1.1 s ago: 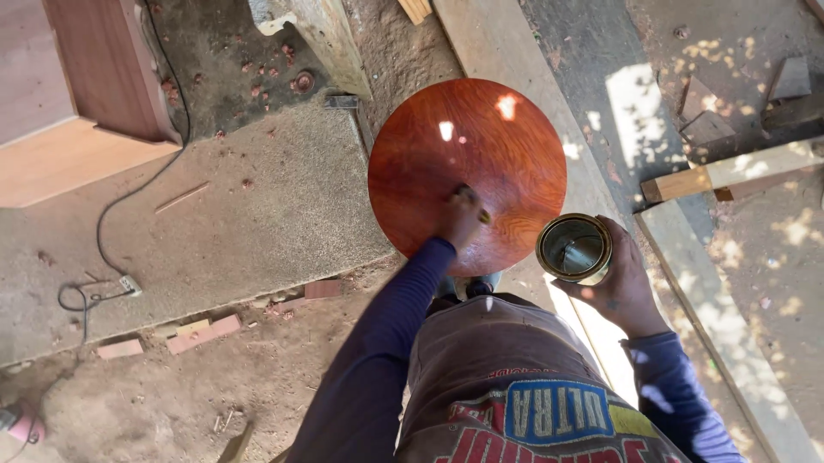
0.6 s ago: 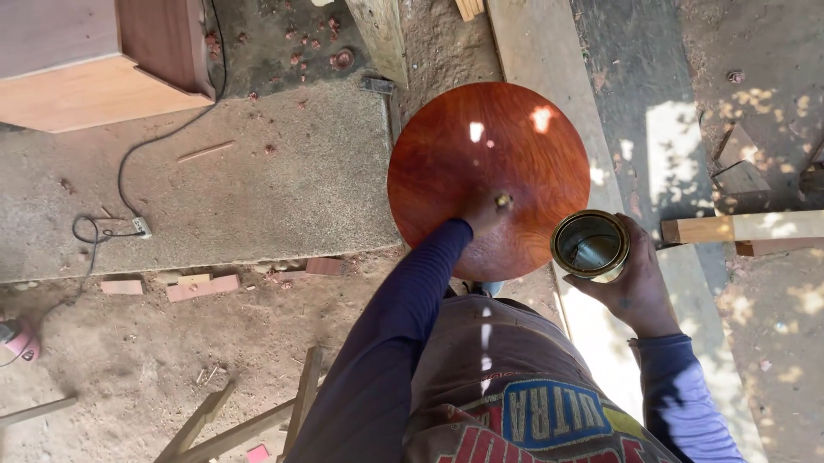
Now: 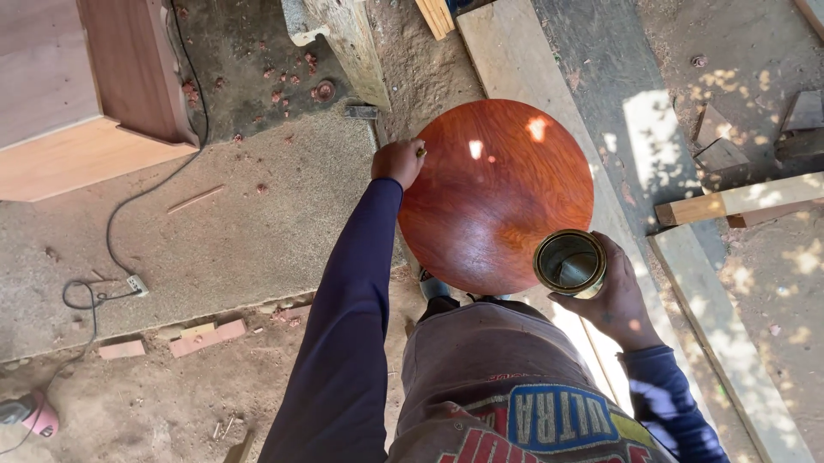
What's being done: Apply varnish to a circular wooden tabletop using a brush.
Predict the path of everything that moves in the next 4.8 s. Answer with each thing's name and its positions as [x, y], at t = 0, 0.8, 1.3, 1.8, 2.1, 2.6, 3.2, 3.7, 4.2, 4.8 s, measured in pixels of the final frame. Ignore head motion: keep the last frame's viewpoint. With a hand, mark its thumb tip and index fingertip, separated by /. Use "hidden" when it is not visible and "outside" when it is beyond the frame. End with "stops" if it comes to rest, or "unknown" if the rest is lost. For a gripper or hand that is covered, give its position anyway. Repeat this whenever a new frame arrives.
small yellow-handled paintbrush: [420, 152] [467, 263] [427, 258] [437, 218] [422, 178] [458, 249] [415, 200] [470, 261] [424, 174] [468, 209]
open metal varnish can: [570, 265] [580, 260] [593, 252] [563, 267] [558, 267] [555, 264] [552, 267] [557, 268] stops
left hand: [425, 153]/[422, 151] [469, 265]/[475, 251] [434, 260]/[430, 250] [447, 221]/[444, 218] [432, 181]/[430, 181] [459, 254]/[462, 240] [423, 203]/[421, 200] [473, 262]/[473, 256] [433, 177]/[427, 178] [475, 210]/[468, 215]
right hand: [553, 298]/[597, 234] [556, 287]/[608, 233] [571, 283]/[628, 225] [542, 295]/[590, 237] [537, 296]/[582, 238] [534, 295]/[581, 236] [531, 298]/[581, 239] stops

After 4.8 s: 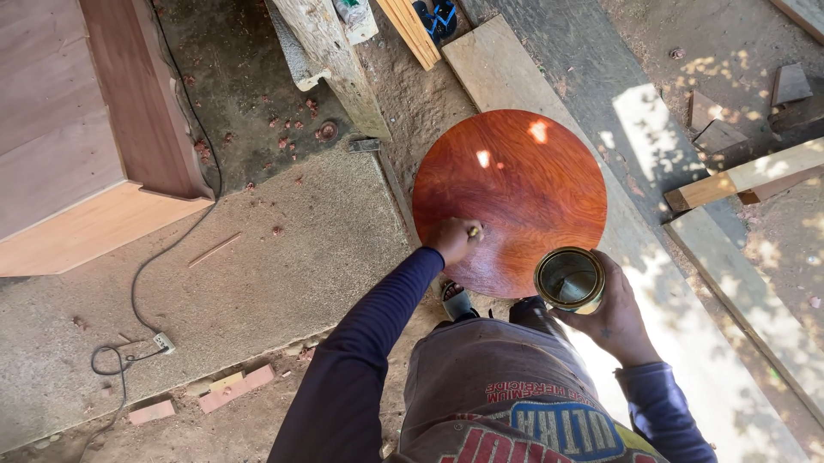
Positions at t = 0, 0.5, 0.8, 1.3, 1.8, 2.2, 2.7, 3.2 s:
small yellow-handled paintbrush: [474, 231] [429, 178] [436, 188] [442, 185] [462, 217] [441, 201] [448, 234] [480, 273]
left hand: [480, 231]/[474, 237] [436, 180]/[432, 178] [438, 190]/[435, 181] [446, 185]/[441, 186] [470, 217]/[465, 216] [450, 204]/[444, 208] [453, 239]/[450, 232] [485, 273]/[481, 273]

